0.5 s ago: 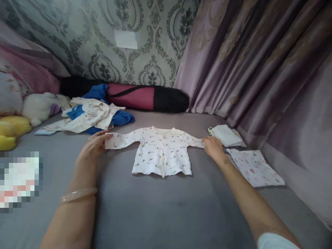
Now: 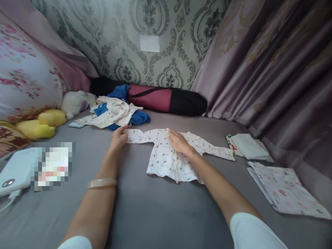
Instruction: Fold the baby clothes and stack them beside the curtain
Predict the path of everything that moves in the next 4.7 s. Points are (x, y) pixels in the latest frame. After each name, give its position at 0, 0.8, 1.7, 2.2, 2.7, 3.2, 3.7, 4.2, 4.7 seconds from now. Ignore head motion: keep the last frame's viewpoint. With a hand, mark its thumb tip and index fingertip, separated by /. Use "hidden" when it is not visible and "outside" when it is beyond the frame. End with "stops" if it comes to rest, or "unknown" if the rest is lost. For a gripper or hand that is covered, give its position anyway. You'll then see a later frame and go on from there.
left hand: (127, 135)/(129, 127) (123, 133)/(124, 131) (153, 177)/(147, 169) (155, 166)/(153, 167) (155, 166)/(151, 158) (148, 169)/(153, 166) (158, 162)/(163, 157) (207, 158)/(206, 151) (204, 147)/(202, 148)
right hand: (169, 138)/(167, 134) (156, 135)/(160, 129) (178, 184)/(174, 172) (171, 179)/(172, 169) (179, 173)/(173, 169) (178, 175)/(173, 175) (209, 169)/(203, 160) (203, 176)/(204, 182) (204, 174)/(204, 173)

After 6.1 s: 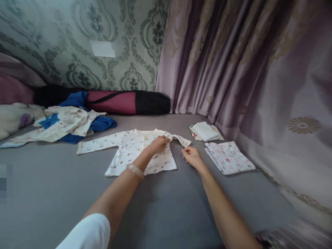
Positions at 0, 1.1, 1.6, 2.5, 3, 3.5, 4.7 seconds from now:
left hand: (165, 143)/(171, 140) (169, 136)/(165, 131) (169, 137)/(164, 131) (169, 137)/(165, 131) (151, 127)/(153, 129) (145, 129)/(144, 133) (138, 133)/(138, 127)
right hand: (183, 150)/(181, 153) (195, 128)/(194, 128) unknown

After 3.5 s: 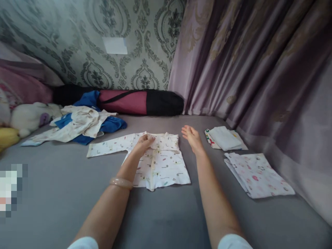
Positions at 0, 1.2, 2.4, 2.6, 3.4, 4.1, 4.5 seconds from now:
left hand: (156, 135)/(154, 137) (147, 137)/(148, 130) (125, 133)/(123, 132) (124, 133)/(123, 133) (125, 135)/(123, 135) (125, 135)/(123, 136) (121, 135)/(118, 135)
right hand: (187, 127)/(182, 125) (168, 143)/(171, 136) (152, 144)/(157, 136) (151, 144)/(156, 137) (152, 138)/(148, 135) (141, 142)/(148, 136) (159, 140)/(167, 135)

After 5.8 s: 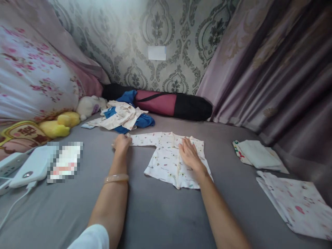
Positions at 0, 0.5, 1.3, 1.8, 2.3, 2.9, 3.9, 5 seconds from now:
left hand: (130, 140)/(129, 140) (136, 126)/(133, 128) (186, 146)/(186, 144) (167, 147)/(166, 137) (169, 144)/(169, 142) (167, 149)/(166, 143) (173, 171)/(168, 171) (169, 147)/(165, 142)
right hand: (180, 145)/(182, 139) (178, 144)/(176, 141) (190, 139)/(185, 141) (186, 150)/(188, 140) (195, 144)/(193, 141) (196, 145)/(191, 141) (196, 146)/(195, 137) (201, 145)/(200, 147)

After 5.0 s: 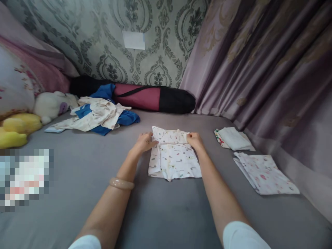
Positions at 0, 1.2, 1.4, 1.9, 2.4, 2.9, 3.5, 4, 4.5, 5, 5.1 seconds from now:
left hand: (157, 143)/(153, 138) (154, 171)/(157, 169) (161, 169)/(157, 169) (158, 150)/(158, 142) (161, 152)/(159, 144) (154, 145)/(156, 142) (154, 148)/(156, 142) (158, 153)/(159, 145) (160, 154)/(160, 147) (158, 154)/(159, 147) (157, 152)/(158, 145)
right hand: (187, 136)/(186, 138) (188, 138)/(188, 136) (189, 139)/(189, 138) (164, 127)/(162, 127) (156, 127)/(155, 126) (157, 128)/(158, 122) (161, 136)/(166, 129) (177, 136)/(178, 134) (192, 143)/(189, 141) (197, 167)/(195, 164) (197, 167)/(195, 163)

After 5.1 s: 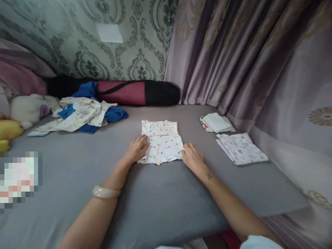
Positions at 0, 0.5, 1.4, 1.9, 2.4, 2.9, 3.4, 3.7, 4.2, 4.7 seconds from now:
white patterned baby shirt: (161, 142) (160, 142) (161, 142) (161, 141) (161, 141) (162, 150) (160, 143) (161, 140) stops
left hand: (147, 142)/(147, 136) (151, 144)/(150, 138) (164, 131)/(164, 129) (141, 163)/(144, 156) (139, 159)/(146, 157) (138, 165)/(145, 164) (139, 141)/(143, 140) (140, 132)/(143, 131) (141, 130)/(141, 127) (148, 133)/(146, 130)
right hand: (183, 149)/(182, 147) (178, 148)/(177, 142) (183, 147)/(184, 145) (186, 158)/(177, 153) (183, 153)/(179, 152) (187, 162)/(181, 163) (180, 138)/(178, 140) (176, 130)/(175, 132) (176, 131)/(177, 129) (176, 131)/(175, 128)

